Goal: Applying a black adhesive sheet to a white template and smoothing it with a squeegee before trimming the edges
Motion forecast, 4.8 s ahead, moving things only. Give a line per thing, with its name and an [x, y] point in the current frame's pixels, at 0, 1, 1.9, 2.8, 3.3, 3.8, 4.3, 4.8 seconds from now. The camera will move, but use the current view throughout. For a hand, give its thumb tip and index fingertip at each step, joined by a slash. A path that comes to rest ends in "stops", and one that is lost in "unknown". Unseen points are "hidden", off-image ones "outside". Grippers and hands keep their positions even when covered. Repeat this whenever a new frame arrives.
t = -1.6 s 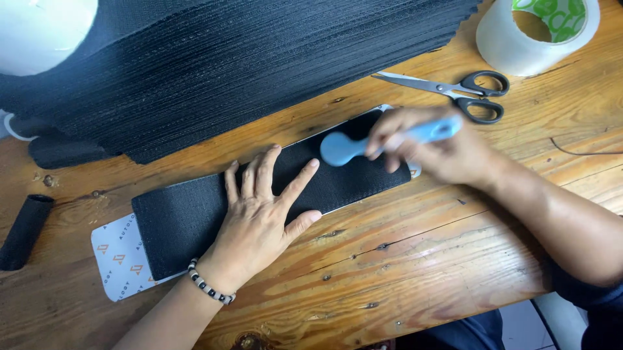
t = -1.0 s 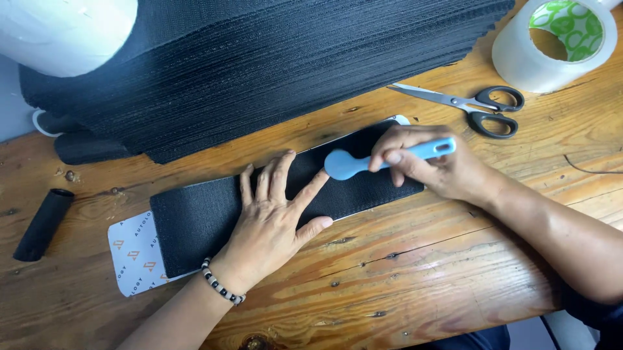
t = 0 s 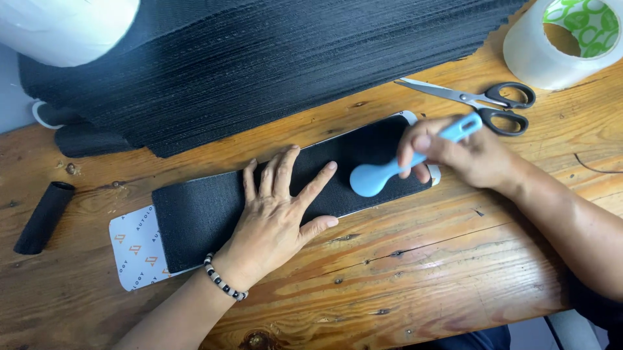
light blue brush: [413, 157] [446, 130] [462, 118] [456, 86] [425, 108] [418, 107] [428, 107] [427, 105]
right hand: [415, 144]/[403, 166] [444, 111]/[434, 137] [482, 89]/[460, 117] [469, 60]/[447, 86] [432, 98]/[415, 116] [419, 112]/[403, 118] [435, 104]/[417, 115] [431, 109]/[411, 119]

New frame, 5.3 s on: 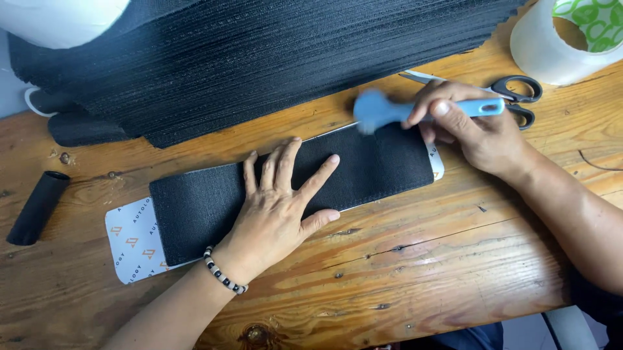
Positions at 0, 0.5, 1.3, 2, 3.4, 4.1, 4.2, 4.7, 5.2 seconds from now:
light blue brush: [426, 110] [433, 98] [449, 112] [468, 100] [438, 99] [429, 107] [435, 106] [446, 110] [446, 109]
left hand: [338, 214]/[336, 159] [336, 215]/[336, 159] [337, 213]/[336, 159] [337, 214]/[336, 159] [337, 213]/[336, 159] [336, 212]/[336, 159] [337, 213]/[337, 160] [340, 212]/[339, 160] [349, 208]/[347, 156]
right hand: [435, 106]/[411, 121] [444, 94]/[420, 111] [470, 81]/[444, 114] [483, 61]/[460, 102] [459, 105]/[436, 106] [425, 140]/[411, 114] [429, 130]/[418, 110] [435, 120]/[431, 115] [434, 118]/[432, 111]

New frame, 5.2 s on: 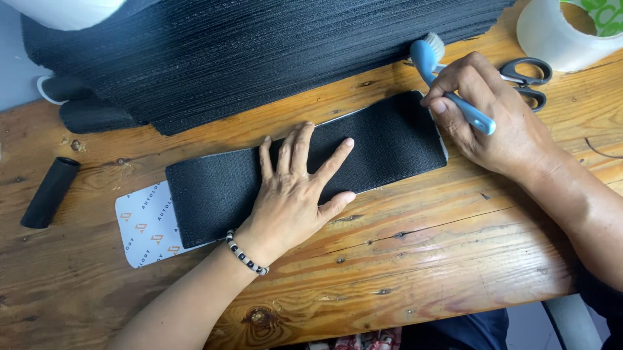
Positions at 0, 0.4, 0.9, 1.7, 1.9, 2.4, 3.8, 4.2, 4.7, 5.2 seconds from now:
light blue brush: [449, 92] [439, 138] [423, 144] [395, 121] [402, 114] [407, 154] [393, 128] [395, 128] [399, 123] [404, 115]
black stitched sheet: [308, 169] [306, 168] [305, 168] [314, 181] [315, 172] [318, 166] [329, 171] [326, 176] [313, 175] [312, 172]
white printed template: [282, 179] [282, 179] [282, 179] [282, 179] [282, 179] [282, 179] [301, 187] [301, 190] [307, 183] [304, 181]
left hand: [352, 195]/[350, 142] [351, 193]/[349, 141] [351, 194]/[350, 140] [350, 210]/[348, 149] [336, 206]/[304, 132] [341, 204]/[308, 130] [263, 184]/[245, 149] [207, 191]/[201, 186] [171, 202]/[157, 209] [171, 207]/[167, 197]
right hand: [437, 102]/[435, 95] [438, 124]/[423, 150] [420, 128]/[416, 153] [409, 109]/[396, 122] [417, 102]/[405, 114] [411, 138]/[404, 156] [404, 113]/[392, 130] [404, 112]/[387, 127] [410, 108]/[396, 124] [417, 98]/[403, 115]

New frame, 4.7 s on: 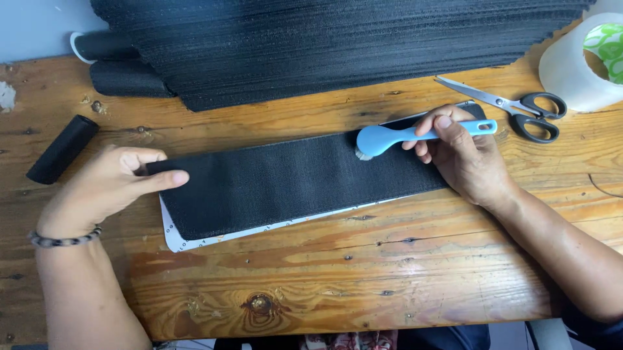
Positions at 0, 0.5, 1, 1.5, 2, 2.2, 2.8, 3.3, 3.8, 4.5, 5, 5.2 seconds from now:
light blue brush: [424, 133] [430, 126] [435, 119] [435, 120] [435, 119] [435, 118] [433, 119] [435, 119] [422, 161] [422, 150] [432, 115] [432, 115]
black stitched sheet: [326, 173] [328, 169] [330, 161] [332, 166] [332, 169] [330, 165] [333, 162] [337, 161] [343, 161] stops
white printed template: [325, 178] [325, 175] [325, 165] [326, 168] [324, 165] [324, 164] [333, 161] stops
left hand: [185, 178]/[169, 183] [187, 182]/[182, 172] [194, 172]/[176, 156] [194, 182]/[172, 155] [193, 189]/[179, 166] [190, 179]/[181, 163] [229, 167]/[249, 139] [337, 195]/[344, 148] [336, 195]/[345, 149] [331, 200]/[345, 152] [330, 202]/[333, 149] [318, 206]/[332, 150]
right hand: [438, 120]/[421, 134] [446, 111]/[428, 126] [452, 103]/[434, 118] [453, 105]/[433, 120] [454, 105]/[434, 119] [453, 103]/[434, 119] [446, 105]/[428, 119] [449, 107]/[429, 120] [426, 150]/[416, 169] [433, 138]/[413, 155] [442, 111]/[429, 115] [443, 111]/[427, 115]

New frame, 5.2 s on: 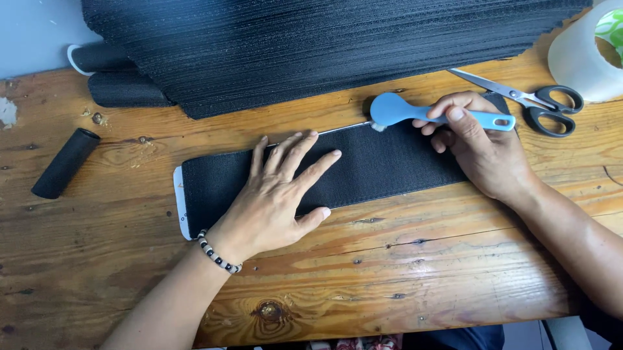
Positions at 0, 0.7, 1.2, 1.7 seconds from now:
light blue brush: [440, 116] [398, 144] [401, 127] [400, 126]
left hand: [326, 212]/[338, 155] [341, 211]/[336, 151] [293, 218]/[288, 140] [262, 194]/[266, 136]
right hand: [452, 111]/[435, 116] [405, 126]/[394, 147] [411, 115]/[397, 127] [410, 112]/[396, 126]

